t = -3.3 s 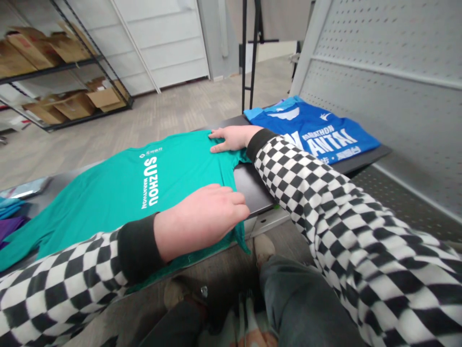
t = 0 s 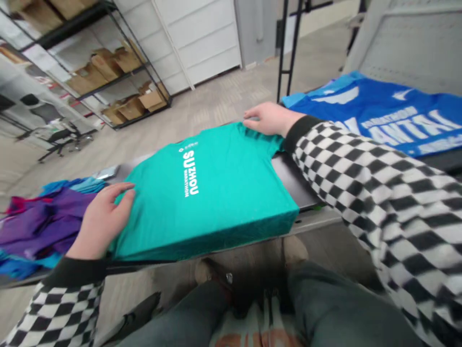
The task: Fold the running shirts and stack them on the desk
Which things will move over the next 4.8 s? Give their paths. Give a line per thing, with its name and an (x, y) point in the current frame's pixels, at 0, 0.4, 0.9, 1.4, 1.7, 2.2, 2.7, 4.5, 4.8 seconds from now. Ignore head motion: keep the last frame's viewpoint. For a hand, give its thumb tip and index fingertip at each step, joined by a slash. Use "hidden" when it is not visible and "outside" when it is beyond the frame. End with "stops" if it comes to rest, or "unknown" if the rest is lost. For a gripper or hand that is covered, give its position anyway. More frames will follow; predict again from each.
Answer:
teal Suzhou Marathon T-shirt: (196, 193) (203, 194) (210, 190) (210, 192) (212, 192) (210, 194) (211, 193) (191, 200) (187, 203)
left hand: (132, 194)/(135, 190) (103, 221)/(110, 214) (111, 201)/(121, 196) (100, 201)/(109, 197) (114, 207)/(119, 196) (94, 219)/(101, 209) (97, 200)/(99, 206) unknown
right hand: (239, 123)/(243, 119) (248, 123)/(243, 123) (272, 140)/(269, 140) (274, 136)/(272, 134) (276, 134)/(276, 131) (275, 135)/(277, 133) (275, 137)/(276, 134) (293, 148)/(283, 140) (296, 142)/(285, 136)

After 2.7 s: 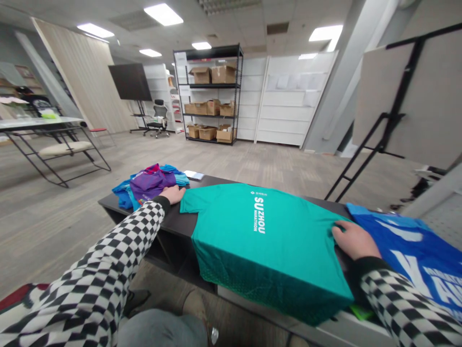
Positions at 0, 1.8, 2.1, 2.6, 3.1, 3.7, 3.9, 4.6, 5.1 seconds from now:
teal Suzhou Marathon T-shirt: (261, 236) (239, 230) (240, 231) (244, 232) (251, 238) (232, 211) (231, 211) (232, 219) (234, 220)
right hand: (334, 229)/(332, 226) (351, 248)/(341, 236) (354, 245)/(344, 233) (347, 239)/(341, 229) (346, 243)/(341, 231) (341, 238)/(340, 229) (341, 237)/(340, 228) (378, 240)/(367, 227) (367, 236)/(360, 226)

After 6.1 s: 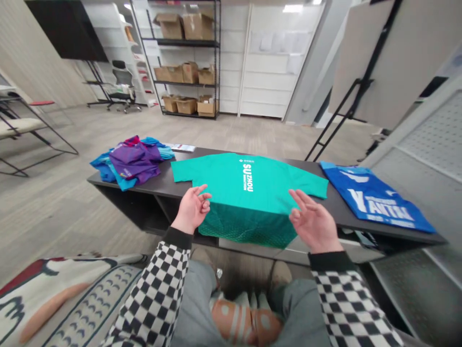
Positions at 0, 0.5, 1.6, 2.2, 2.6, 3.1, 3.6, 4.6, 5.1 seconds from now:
left hand: (199, 189)/(206, 186) (251, 217)/(249, 201) (236, 215)/(229, 194) (207, 199)/(205, 190) (196, 186)/(201, 179) (181, 177)/(189, 177) (182, 175)/(194, 176) (187, 174)/(196, 171) (237, 172)/(235, 164)
right hand: (306, 207)/(300, 193) (263, 225)/(262, 204) (274, 219)/(279, 202) (306, 213)/(307, 207) (317, 203)/(312, 194) (327, 193)/(310, 188) (329, 192)/(310, 188) (329, 193)/(315, 185) (270, 227)/(253, 220)

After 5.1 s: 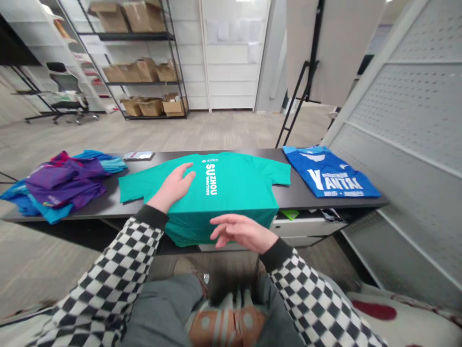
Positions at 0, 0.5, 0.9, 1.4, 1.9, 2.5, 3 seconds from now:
left hand: (194, 173)/(193, 165) (216, 168)/(210, 159) unknown
right hand: (226, 229)/(212, 224) (205, 280)/(203, 272) (205, 294)/(208, 283) (205, 294)/(210, 286) (206, 296)/(210, 287) (206, 296)/(211, 288) (211, 292)/(211, 284)

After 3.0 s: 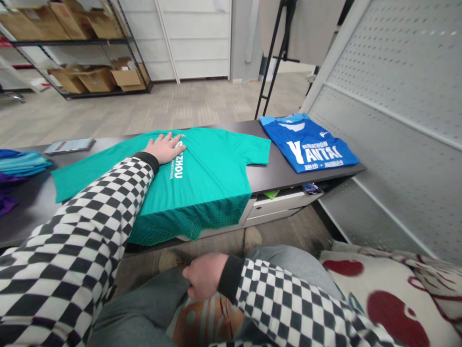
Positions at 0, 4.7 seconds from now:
teal Suzhou Marathon T-shirt: (179, 179) (158, 186)
left hand: (186, 145)/(180, 135) (135, 162)/(125, 149)

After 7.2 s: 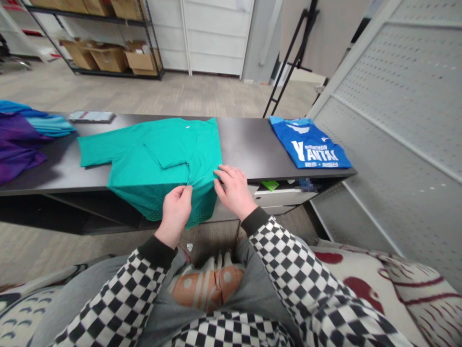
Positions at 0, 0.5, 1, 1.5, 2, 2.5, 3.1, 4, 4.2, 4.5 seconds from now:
teal Suzhou Marathon T-shirt: (167, 166) (167, 165) (167, 165) (167, 165) (162, 165) (168, 168) (187, 164) (192, 163) stops
left hand: (191, 186)/(190, 199) (195, 193)/(191, 199) (187, 195)/(186, 204) (192, 194)/(190, 205) (194, 197)/(197, 201) (206, 216)/(208, 216) (208, 227)/(209, 224) (207, 226)/(208, 220) (209, 221)/(209, 218) (217, 200)/(212, 196)
right hand: (216, 180)/(213, 173) (218, 182)/(212, 173) (218, 183)/(212, 173) (216, 182)/(212, 171) (189, 144)/(198, 129) (177, 152)/(191, 140) (198, 142)/(208, 132) (222, 127)/(226, 118) (246, 146)/(252, 139) (244, 149)/(251, 141)

